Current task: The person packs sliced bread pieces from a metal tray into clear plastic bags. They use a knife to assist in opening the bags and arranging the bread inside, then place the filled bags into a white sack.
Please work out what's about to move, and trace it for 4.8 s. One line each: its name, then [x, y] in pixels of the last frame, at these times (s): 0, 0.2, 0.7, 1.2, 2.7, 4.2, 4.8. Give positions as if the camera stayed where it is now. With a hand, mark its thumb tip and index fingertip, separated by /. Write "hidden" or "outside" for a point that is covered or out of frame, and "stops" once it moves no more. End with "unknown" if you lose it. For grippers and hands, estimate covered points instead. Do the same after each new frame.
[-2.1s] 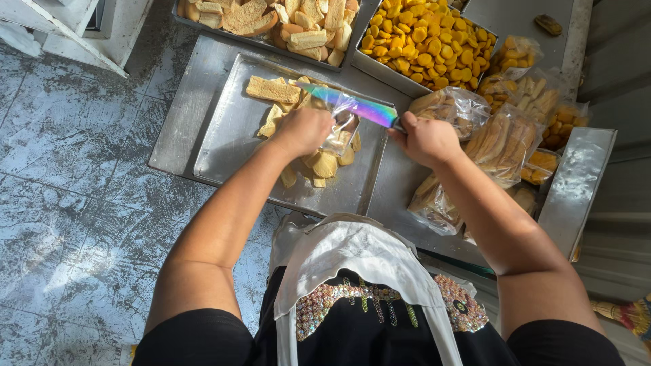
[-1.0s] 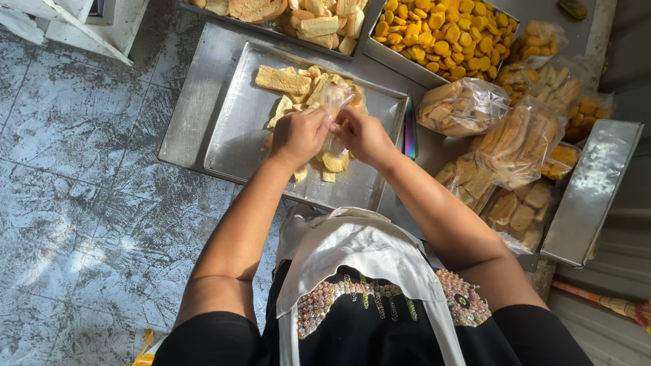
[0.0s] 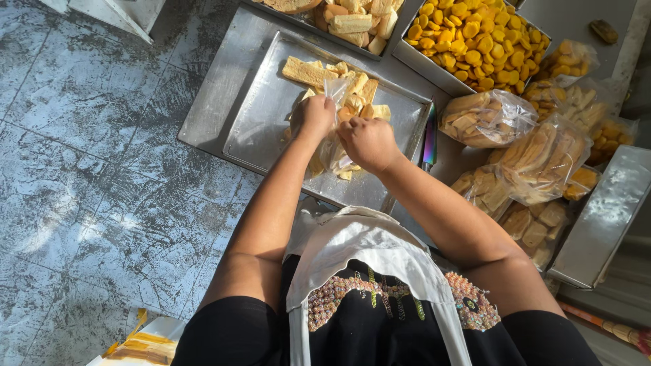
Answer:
clear plastic bread bag: [334, 127] [330, 123] [330, 136] [324, 139] [517, 171] hidden hidden
pile of sliced bread pieces: [341, 100] [341, 100] [341, 100] [341, 100] [341, 100] [341, 100] [371, 69]
left hand: [332, 97]/[329, 105] [318, 105]/[313, 106] [277, 97]/[276, 103] [267, 112]/[276, 117] [457, 148]/[476, 154] [368, 174]/[362, 172] [359, 129]/[370, 100]
right hand: [337, 131]/[347, 131] [341, 144]/[350, 144] [378, 118]/[385, 131] [341, 184]/[335, 168] [522, 237]/[531, 238] [504, 259]/[526, 252] [390, 136]/[388, 111]

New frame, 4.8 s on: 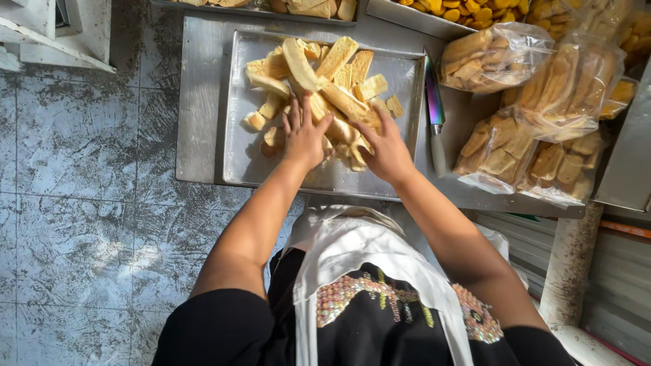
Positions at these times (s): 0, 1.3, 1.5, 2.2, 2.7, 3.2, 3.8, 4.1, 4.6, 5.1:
iridescent kitchen knife: [434, 110] [434, 110] [397, 95] [505, 118] [492, 106] [500, 55] [511, 75] [511, 74] [488, 93] [564, 53]
clear plastic bread bag: [494, 58] [494, 58] [450, 20] [437, 34] [437, 41] [431, 61] [403, 56] [417, 87] [368, 76] [396, 89]
pile of sliced bread pieces: [320, 102] [312, 85] stops
left hand: [328, 141]/[335, 109] [384, 86]/[381, 56] [455, 38]/outside [466, 13]/[462, 8] [464, 28]/[458, 31] [469, 74]/[467, 74] [425, 63]/[423, 64] [427, 81]/[425, 84] [378, 60]/[375, 64] [407, 71]/[407, 73]
right hand: [361, 152]/[355, 125] [407, 139]/[413, 118] [397, 135]/[401, 111] [490, 179]/[504, 161] [469, 171]/[491, 147] [474, 132]/[498, 101] [484, 142]/[500, 114] [495, 141]/[512, 113] [457, 155]/[471, 135] [427, 120]/[446, 91]

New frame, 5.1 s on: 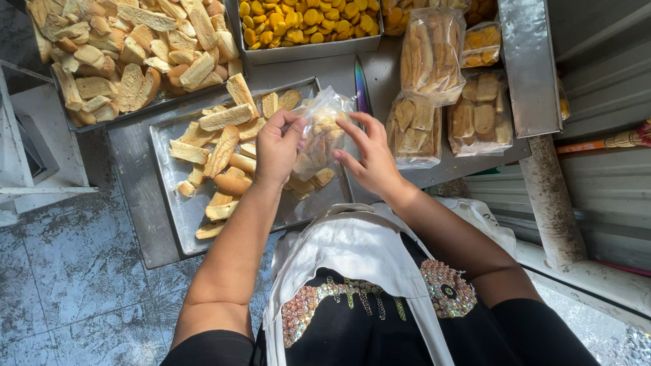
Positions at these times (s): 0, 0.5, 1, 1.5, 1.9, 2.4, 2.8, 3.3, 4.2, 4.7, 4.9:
clear plastic bread bag: [321, 132] [330, 151] [331, 116] [326, 118] [318, 122] [286, 130] [289, 146] [287, 144] [374, 81] [437, 133] [484, 143]
pile of sliced bread pieces: [236, 158] [236, 158] [236, 158] [236, 158] [236, 158] [236, 158] [236, 158] [236, 158] [236, 158] [301, 134] [262, 134]
left hand: [304, 122]/[305, 124] [334, 129]/[305, 141] [316, 78]/[311, 94] [285, 61]/[290, 69] [247, 58]/[264, 58] [265, 99]/[277, 110] [258, 147]/[262, 153] [270, 163]/[270, 170] [321, 162]/[315, 138] [325, 181]/[308, 153] [299, 176]/[274, 152]
right hand: [340, 157]/[345, 129] [336, 148]/[333, 138] [351, 156]/[353, 152] [381, 148]/[380, 146] [372, 163]/[373, 162] [343, 195]/[341, 191] [353, 109]/[349, 107] [310, 117]/[312, 115] [440, 66]/[444, 65] [475, 147]/[474, 147] [520, 158]/[521, 159]

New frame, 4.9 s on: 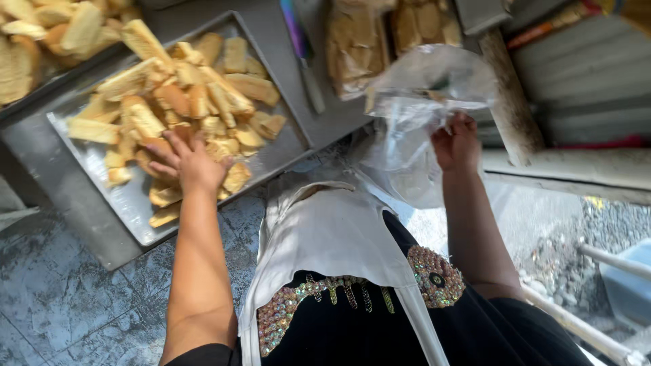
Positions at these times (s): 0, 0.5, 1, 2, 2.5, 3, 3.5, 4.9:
clear plastic bread bag: [425, 102] [442, 166] hidden hidden hidden hidden hidden hidden
pile of sliced bread pieces: [178, 114] [209, 116] [209, 116] [209, 116] [209, 116] [235, 81] [248, 83] [180, 5]
left hand: [235, 157]/[201, 132] [373, 170]/[368, 162] [412, 187]/[398, 192] [421, 208]/[411, 209] [284, 128]/[279, 118] [252, 117]/[232, 88] [246, 123]/[225, 92] [263, 68]/[249, 44]
right hand: [459, 115]/[460, 116] [463, 182]/[465, 180] [431, 184]/[436, 158] [415, 175]/[420, 161] [428, 193]/[433, 188] [299, 94]/[294, 68] [296, 100]/[299, 95] [305, 80]/[315, 46]

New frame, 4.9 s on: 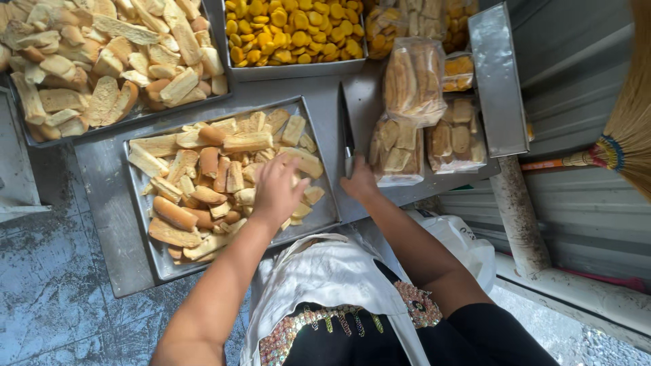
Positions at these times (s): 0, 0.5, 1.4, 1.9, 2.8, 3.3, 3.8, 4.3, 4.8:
iridescent kitchen knife: [346, 132] [371, 191] [411, 180] [399, 170] [385, 120] [359, 129] [385, 109] [388, 108] [449, 110]
clear plastic bag of long bread slices: [414, 81] [398, 74] [347, 112] [353, 119] [385, 143] [350, 141] [348, 124] [350, 130] [326, 147]
left hand: [307, 181]/[298, 159] [397, 125]/[411, 117] [336, 103]/[334, 95] [360, 108]/[363, 95] [389, 146]/[383, 145] [361, 133]/[354, 135] [344, 122]/[336, 120] [342, 127]/[333, 129] [322, 139]/[314, 143]
right hand: [344, 179]/[358, 150] [382, 228]/[384, 202] [420, 212]/[425, 206] [411, 213]/[417, 201] [403, 180]/[414, 161] [393, 168]/[399, 150] [421, 147]/[429, 128] [426, 137]/[433, 119] [461, 142]/[471, 142]

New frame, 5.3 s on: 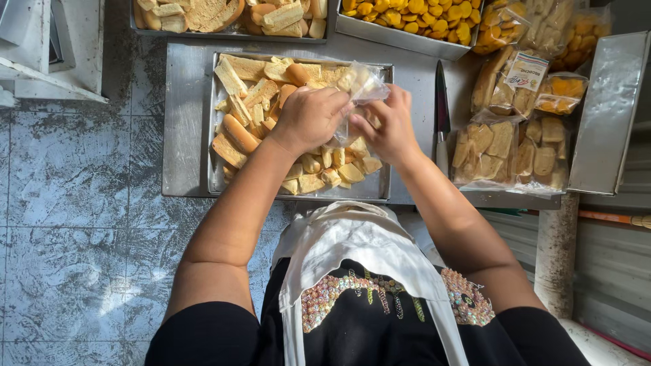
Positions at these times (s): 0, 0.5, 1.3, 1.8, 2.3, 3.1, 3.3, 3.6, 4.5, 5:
clear plastic bag of long bread slices: [356, 102] [313, 108] [346, 102] [327, 135] [357, 97] [460, 124] [501, 138] [524, 198] hidden hidden
pile of sliced bread pieces: [290, 130] [290, 130] [290, 130] [290, 130] [290, 130] [329, 124] [324, 119] [287, 119] [294, 137] [295, 144]
left hand: [349, 108]/[341, 107] [272, 71]/[279, 81] [291, 67]/[304, 75] [293, 122]/[292, 120] [296, 134]/[285, 115] [354, 188]/[349, 148] [360, 182]/[351, 147] [390, 180]/[389, 151] [288, 181]/[280, 152] [298, 188]/[293, 155]
right hand: [355, 121]/[362, 103] [347, 152]/[354, 150] [409, 100]/[358, 94] [367, 116]/[368, 113] [418, 86]/[419, 80] [481, 157]/[485, 159] [523, 180]/[530, 176] [583, 224]/[596, 218] [389, 208]/[387, 188] [340, 185]/[324, 164]

